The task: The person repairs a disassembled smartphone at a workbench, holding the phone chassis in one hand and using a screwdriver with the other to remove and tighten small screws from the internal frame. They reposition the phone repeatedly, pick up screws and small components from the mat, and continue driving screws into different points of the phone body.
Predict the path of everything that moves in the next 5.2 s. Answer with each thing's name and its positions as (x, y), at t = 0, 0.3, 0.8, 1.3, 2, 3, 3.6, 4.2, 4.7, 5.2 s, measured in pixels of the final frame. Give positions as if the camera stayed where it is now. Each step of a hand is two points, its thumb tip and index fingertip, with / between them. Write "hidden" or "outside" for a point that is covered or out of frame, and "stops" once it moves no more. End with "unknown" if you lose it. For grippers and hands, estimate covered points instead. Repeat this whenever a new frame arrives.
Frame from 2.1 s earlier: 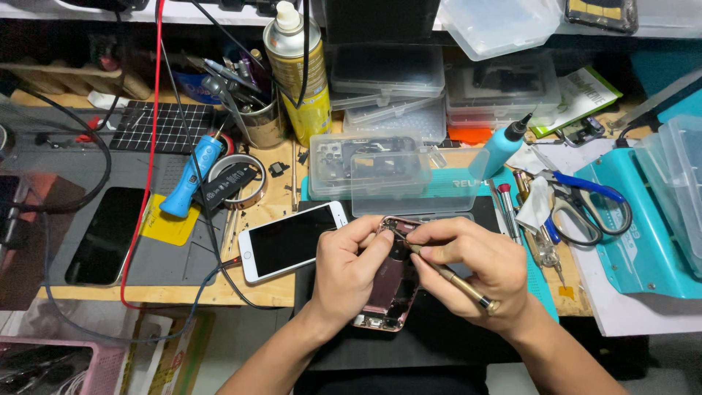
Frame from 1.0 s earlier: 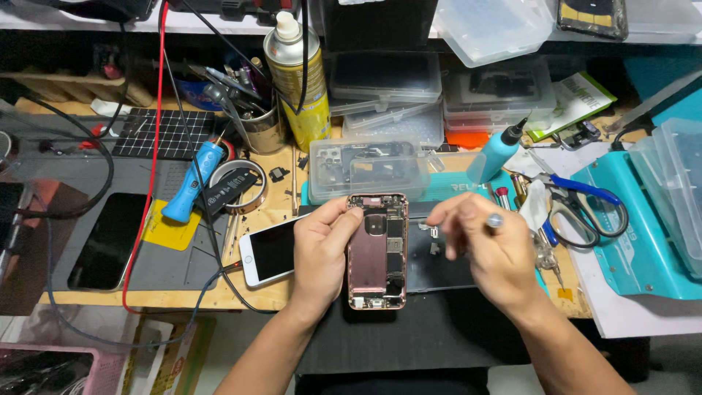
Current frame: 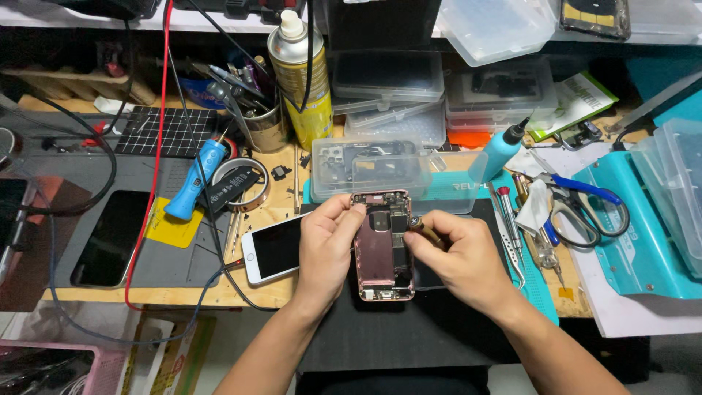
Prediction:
rose-gold phone chassis: (383, 246) (393, 232) (372, 206) (360, 205) (388, 221) (354, 227) (353, 229) (331, 225) (331, 225) (322, 209)
brass precision screwdriver: (428, 234) (444, 213) (452, 216) (448, 218) (469, 203) (477, 238) (453, 247) (409, 248) (385, 238) (399, 241)
left hand: (360, 206)/(373, 205) (394, 233)/(399, 224) (381, 225)/(384, 212) (393, 238)/(395, 233) (315, 197)/(352, 183) (342, 222)/(348, 195) (340, 227)/(347, 188) (317, 227)/(319, 189) (318, 230)/(316, 190) (309, 219)/(311, 188)
right hand: (411, 238)/(414, 243) (426, 217)/(420, 228) (433, 225)/(423, 224) (430, 226)/(419, 225) (452, 215)/(448, 214) (469, 251)/(471, 233) (445, 257)/(443, 239) (404, 258)/(401, 246) (382, 242)/(389, 235) (396, 248)/(397, 235)

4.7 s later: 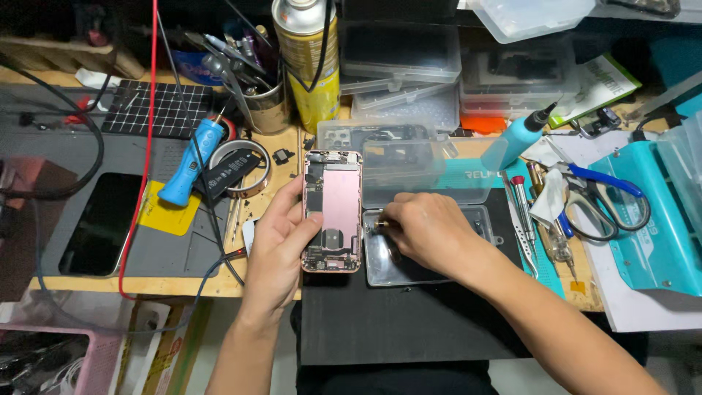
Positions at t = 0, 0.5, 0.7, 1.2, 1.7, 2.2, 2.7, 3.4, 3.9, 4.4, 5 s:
rose-gold phone chassis: (332, 212) (324, 194) (327, 193) (353, 193) (389, 207) (387, 205) (394, 220) (393, 212) (395, 214) (395, 191) (392, 181)
brass precision screwdriver: (387, 225) (402, 228) (410, 222) (450, 205) (436, 211) (427, 218) (444, 209) (420, 241) (408, 262) (443, 209) (428, 226)
small black camera module: hidden hidden hidden (422, 218) (401, 230) (398, 231) (396, 232) (389, 218) (391, 216) (403, 223) (388, 239)
left hand: (320, 217)/(318, 175) (311, 205)/(312, 172) (318, 207)/(317, 170) (356, 228)/(310, 161) (393, 240)/(397, 229) (394, 239)/(392, 232) (385, 234)/(388, 228) (377, 220)/(385, 215) (378, 221)/(389, 219) (380, 242)/(371, 172) (380, 244)/(377, 181)
right hand: (384, 229)/(391, 222) (398, 235)/(400, 222) (401, 232)/(406, 218) (428, 223)/(428, 213) (412, 234)/(410, 217) (407, 233)/(411, 227) (426, 220)/(435, 221) (422, 243)/(410, 214) (426, 243)/(406, 223) (414, 223)/(412, 217) (400, 233)/(405, 226)

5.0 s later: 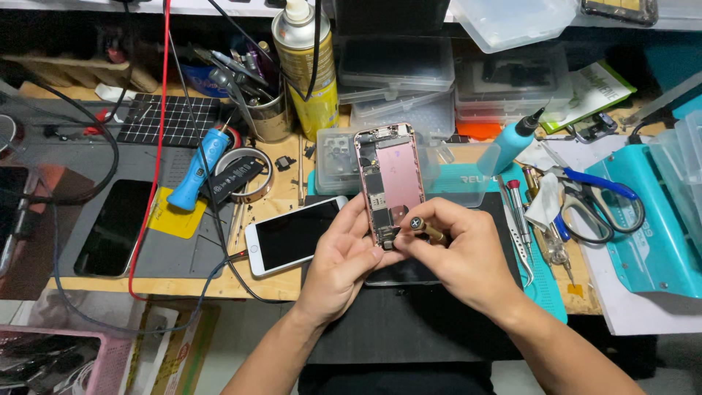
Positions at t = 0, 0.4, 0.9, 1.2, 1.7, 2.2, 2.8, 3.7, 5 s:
rose-gold phone chassis: (393, 187) (393, 187) (390, 185) (385, 187) (378, 190) (380, 192) (419, 222) (391, 260) (387, 269)
brass precision screwdriver: (429, 230) (426, 231) (420, 236) (418, 235) (413, 237) (421, 231) (476, 179) (444, 202) (426, 212)
left hand: (381, 248)/(378, 187) (385, 253)/(379, 189) (388, 253)/(373, 191) (388, 253)/(369, 192) (384, 248)/(376, 205) (385, 247)/(380, 199) (363, 236)/(387, 200) (387, 223)/(389, 200) (391, 226)/(388, 211)
right hand: (401, 238)/(406, 230) (401, 243)/(406, 235) (400, 242)/(409, 232) (399, 244)/(408, 233) (393, 245)/(402, 232) (400, 238)/(403, 218) (451, 186)/(446, 171) (412, 219)/(408, 207) (405, 226)/(398, 223)

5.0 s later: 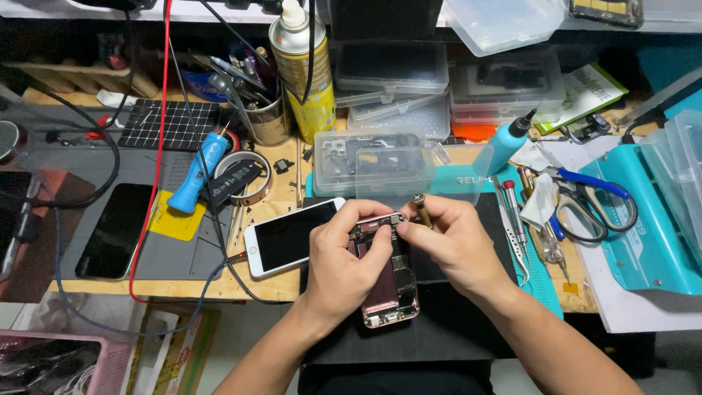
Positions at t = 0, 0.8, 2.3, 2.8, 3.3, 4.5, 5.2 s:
rose-gold phone chassis: (385, 270) (389, 275) (380, 265) (379, 267) (381, 267) (381, 268) (375, 254)
left hand: (388, 227)/(385, 212) (385, 232)/(385, 208) (387, 225)/(377, 219) (387, 230)/(375, 224) (389, 231)/(375, 225) (390, 229)/(377, 224) (375, 212)/(365, 211)

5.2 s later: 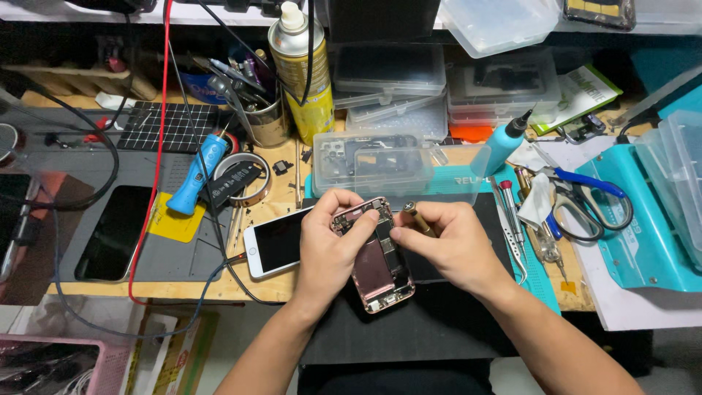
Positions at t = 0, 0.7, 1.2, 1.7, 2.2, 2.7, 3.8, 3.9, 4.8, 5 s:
rose-gold phone chassis: (374, 255) (368, 237) (345, 234) (330, 219) (331, 209) (330, 210) (373, 245) (373, 245) (373, 241) (370, 236)
brass precision screwdriver: (421, 222) (470, 204) (470, 230) (441, 242) (455, 227) (406, 266) (449, 226) (448, 225) (428, 230) (426, 231)
rose-gold SIM tray: hidden hidden hidden (389, 263) (389, 263) hidden (398, 234) (398, 232) hidden hidden
left hand: (374, 213)/(364, 212) (368, 224)/(369, 212) (324, 226)/(331, 212) (305, 226)/(302, 204) (311, 224)/(302, 199) (312, 224)/(301, 202) (384, 249)/(387, 235) (383, 249)/(386, 234) (383, 239)/(384, 228) (376, 234)/(376, 224)
right hand: (396, 234)/(395, 231) (453, 201)/(445, 192) (463, 236)/(462, 225) (441, 251)/(436, 237) (456, 232)/(451, 222) (409, 278)/(401, 257) (417, 232)/(418, 224) (415, 230)/(420, 226) (406, 237)/(414, 242) (407, 237)/(410, 233)

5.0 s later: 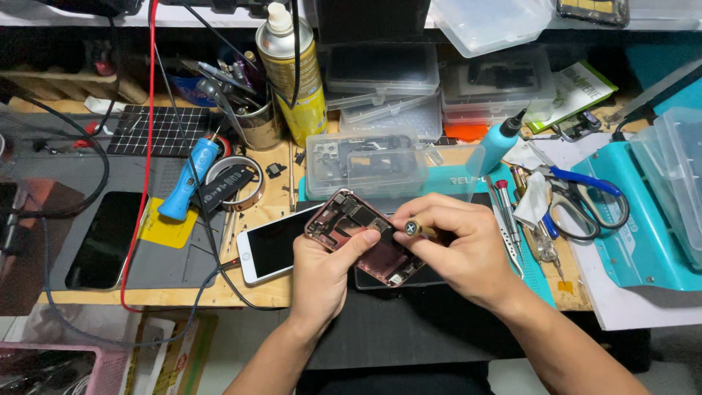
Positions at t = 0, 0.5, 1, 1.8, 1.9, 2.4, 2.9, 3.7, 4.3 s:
rose-gold phone chassis: (366, 238) (371, 233) (386, 230) (382, 232) (384, 235) (364, 237) (341, 216) (326, 212) (343, 213)
brass precision screwdriver: (423, 232) (427, 221) (434, 213) (436, 215) (440, 214) (454, 202) (470, 228) (440, 243) (474, 219)
small silver metal bracket: (434, 243) (434, 243) (434, 243) (434, 243) (434, 243) (434, 243) (434, 243) (433, 233) (433, 225)
left hand: (372, 235)/(372, 225) (376, 230)/(376, 222) (390, 241)/(398, 233) (385, 239)/(398, 235) (391, 256)/(398, 223) (371, 274)/(376, 207) (348, 243)/(347, 190) (331, 232)/(332, 185) (349, 231)/(343, 184)
right hand: (404, 238)/(407, 234) (408, 229)/(398, 214) (417, 219)/(401, 197) (415, 222)/(406, 207) (419, 219)/(410, 208) (437, 206)/(433, 199) (459, 238)/(457, 223) (436, 253)/(429, 237) (454, 234)/(446, 224)

